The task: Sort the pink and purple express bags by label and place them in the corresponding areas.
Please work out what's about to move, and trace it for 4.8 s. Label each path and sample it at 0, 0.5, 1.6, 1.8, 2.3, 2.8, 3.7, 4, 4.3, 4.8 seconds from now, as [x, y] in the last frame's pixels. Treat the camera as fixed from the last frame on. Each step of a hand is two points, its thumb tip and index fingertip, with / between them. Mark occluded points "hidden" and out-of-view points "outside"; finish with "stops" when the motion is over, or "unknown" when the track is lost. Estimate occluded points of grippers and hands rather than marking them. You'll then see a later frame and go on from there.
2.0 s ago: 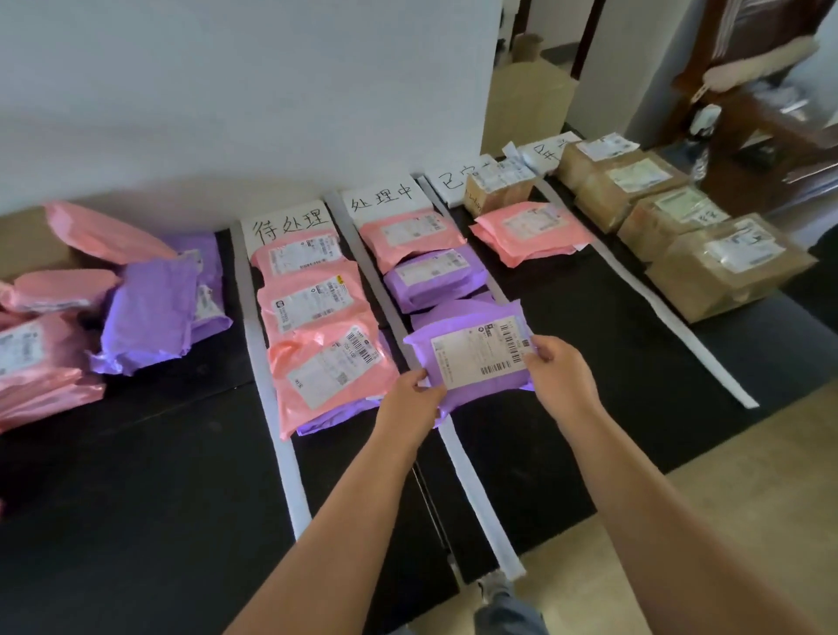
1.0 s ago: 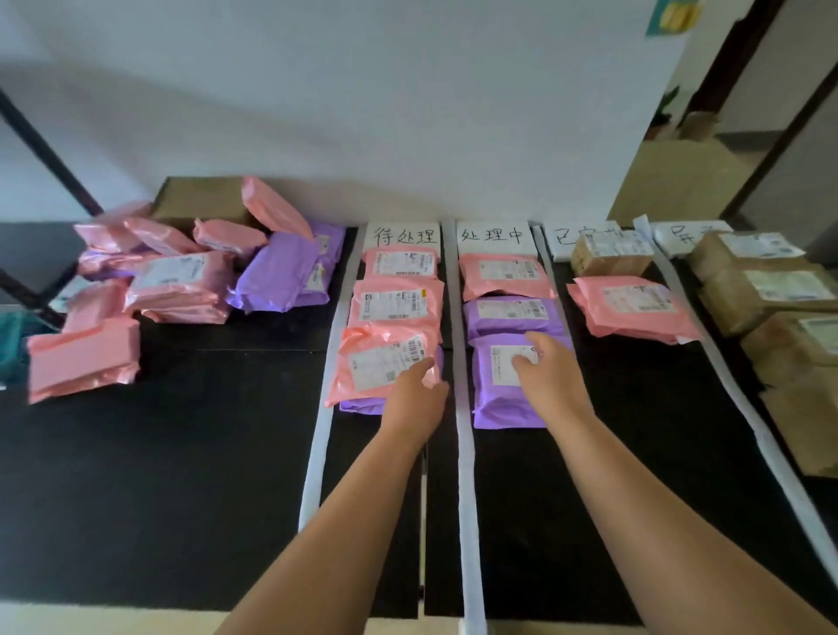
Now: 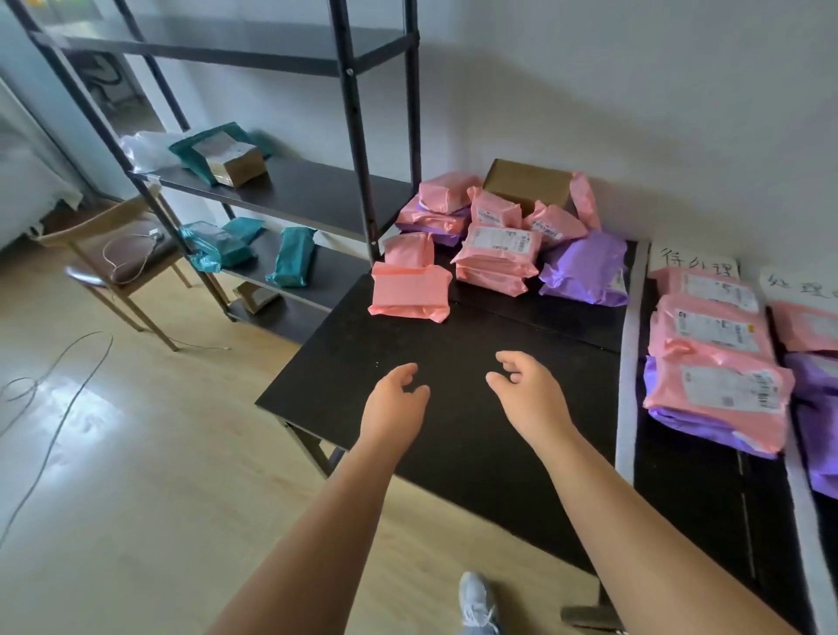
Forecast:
pink bag with yellow-marked label: [411, 291] [411, 291] [414, 264] [411, 236] [393, 207] [390, 194] [388, 129] [384, 128] [380, 132] [345, 100]
left hand: [419, 381]/[409, 355] [384, 320]/[373, 303] [378, 268]/[376, 245] [369, 229]/[370, 212] [350, 164]/[355, 136] [361, 165]/[368, 167] [352, 125]/[348, 127] [341, 112]/[331, 108] [323, 97]/[323, 100] [287, 60]/[290, 68]
right hand: [492, 371]/[497, 348] [446, 314]/[455, 301] [445, 263]/[455, 257] [429, 247]/[444, 234] [425, 173]/[432, 173] [406, 157]/[411, 127] [408, 135]/[399, 132] [398, 96]/[396, 106] [409, 77]/[396, 93] [334, 80]/[347, 113]

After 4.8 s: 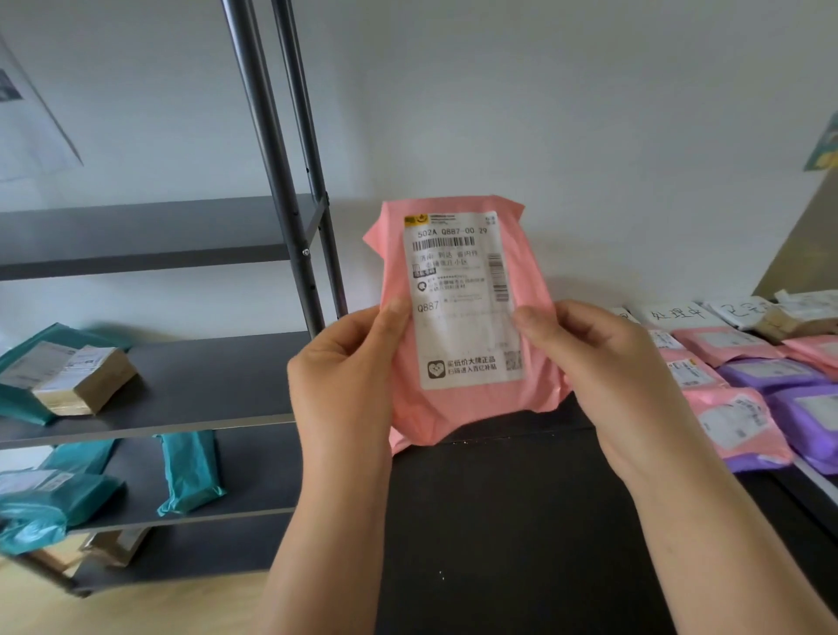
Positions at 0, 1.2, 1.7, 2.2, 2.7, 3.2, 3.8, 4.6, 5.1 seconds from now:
pink bag with yellow-marked label: [463, 314] [483, 333] [575, 409] [721, 416] [817, 431] outside [822, 517] [769, 506] [785, 512]
left hand: [401, 293]/[404, 301] [426, 333]/[431, 317] [530, 372]/[537, 359] [662, 381]/[664, 384] [759, 399]/[742, 397] outside [795, 461]/[802, 460] [764, 510]/[746, 503] [740, 495]/[695, 469]
right hand: [524, 313]/[506, 336] [564, 363]/[563, 350] [657, 396]/[663, 345] outside outside outside outside outside outside/[831, 467]

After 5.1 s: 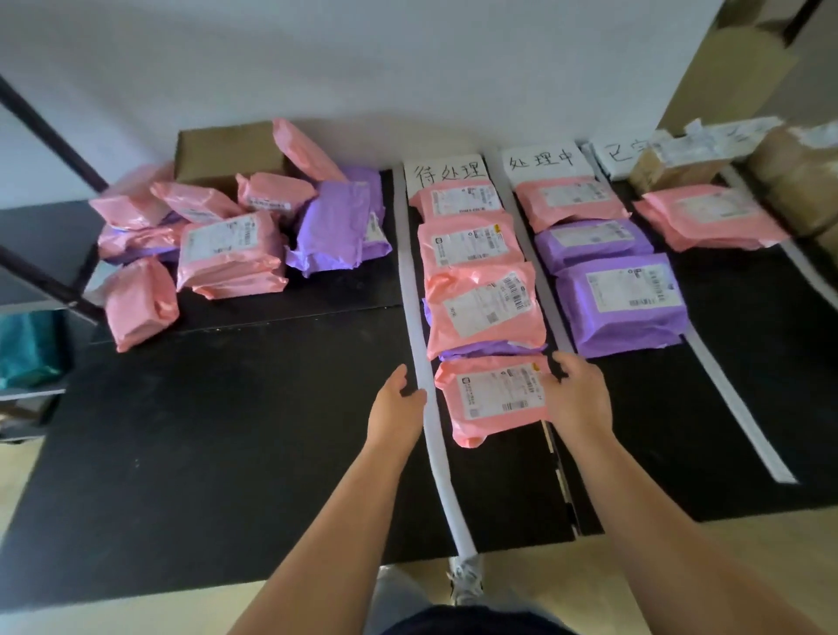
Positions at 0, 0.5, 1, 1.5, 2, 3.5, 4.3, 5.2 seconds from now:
pink bag with red handwriting: [227, 245] [227, 245] [227, 245] [220, 246] [192, 240] [70, 164] [109, 222] [157, 171]
left hand: [418, 387]/[397, 358] [270, 361]/[259, 336] [143, 288]/[139, 264] [158, 266]/[169, 256] [120, 277]/[121, 267] outside outside outside
right hand: [543, 370]/[551, 349] [389, 316]/[388, 301] [224, 275]/[245, 249] [235, 257]/[243, 250] [222, 229]/[226, 231] outside outside/[1, 95] outside/[106, 60]

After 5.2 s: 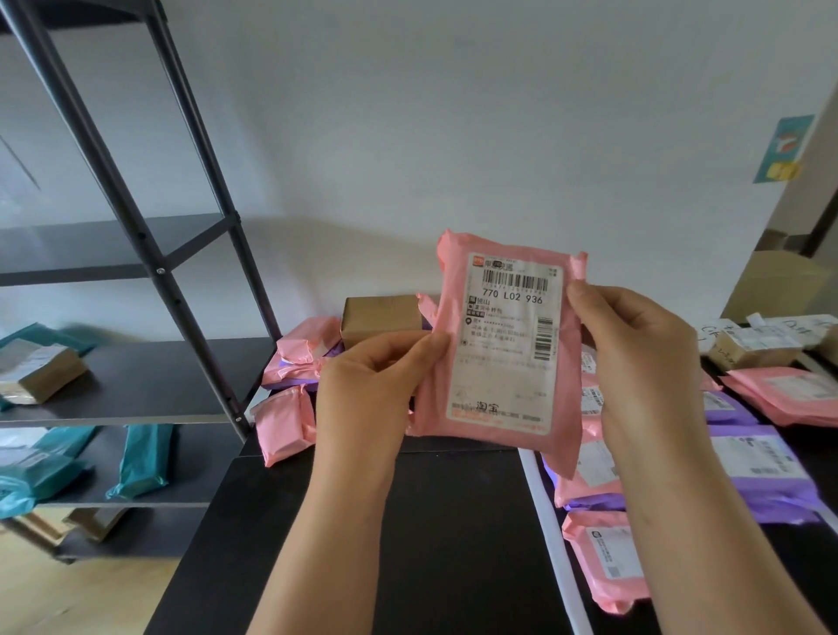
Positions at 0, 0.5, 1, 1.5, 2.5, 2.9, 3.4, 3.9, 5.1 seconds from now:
pink bag with red handwriting: [504, 346] [470, 345] [477, 365] [487, 369] [630, 592] outside outside outside outside
left hand: [442, 334]/[446, 336] [411, 319]/[412, 322] [420, 329]/[407, 332] [421, 335]/[416, 345] [577, 518]/[586, 500] outside/[822, 514] outside [819, 556]/[822, 551] outside/[832, 449]
right hand: [574, 278]/[555, 308] [541, 304]/[550, 372] [549, 312]/[541, 356] [551, 329]/[543, 357] [702, 572]/[702, 558] outside outside outside outside

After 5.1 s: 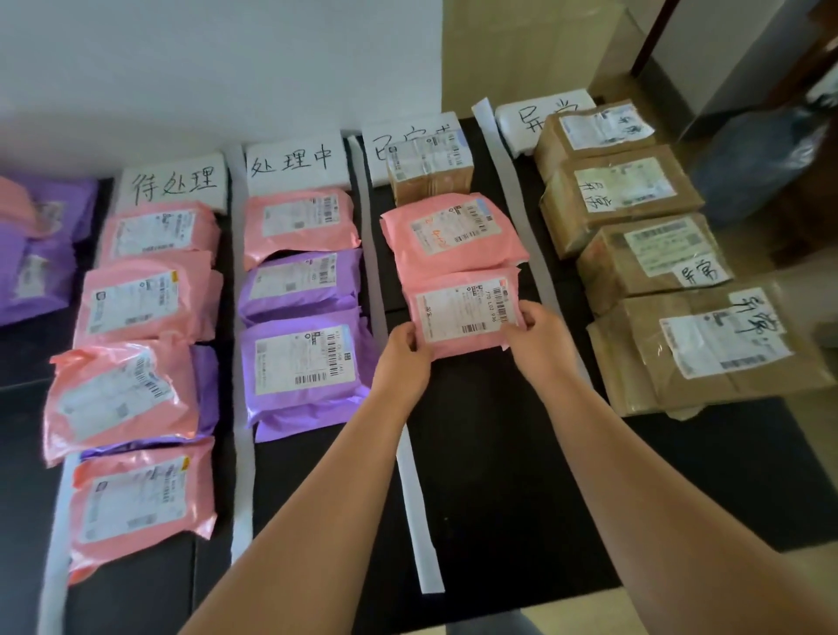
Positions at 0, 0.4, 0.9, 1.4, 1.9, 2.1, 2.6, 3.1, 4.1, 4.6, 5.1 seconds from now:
pink bag with red handwriting: [463, 312] [468, 304] [488, 263] stops
left hand: [428, 346]/[422, 326] [388, 365]/[366, 332] outside outside outside outside outside outside outside unknown
right hand: [505, 322]/[503, 307] [494, 314]/[505, 282] [107, 498]/[133, 432] outside outside outside outside outside outside outside unknown

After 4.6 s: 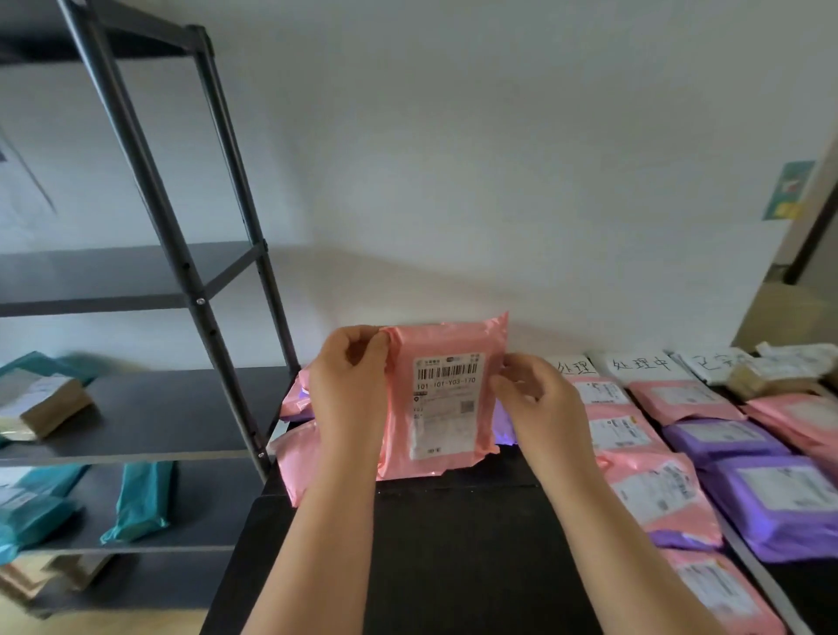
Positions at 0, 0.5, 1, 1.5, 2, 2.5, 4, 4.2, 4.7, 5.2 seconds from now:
pink bag with QR-code label: [443, 397] [459, 406] [481, 387] [481, 382] [470, 371] [484, 386] [466, 362] [467, 366] [463, 412] [484, 545]
left hand: [375, 336]/[380, 333] [377, 335]/[383, 331] [406, 353]/[410, 346] [422, 351]/[433, 355] [411, 338]/[416, 349] [426, 349]/[428, 362] [420, 378]/[423, 371] [426, 389]/[425, 385] [413, 412]/[411, 408] [436, 515]/[437, 498]
right hand: [494, 371]/[494, 361] [528, 351]/[523, 356] [559, 340]/[545, 350] [567, 324]/[556, 330] [542, 348]/[546, 361] [556, 347]/[550, 359] [543, 383]/[544, 382] [540, 389]/[541, 390] [561, 399]/[568, 364] [546, 546]/[553, 520]

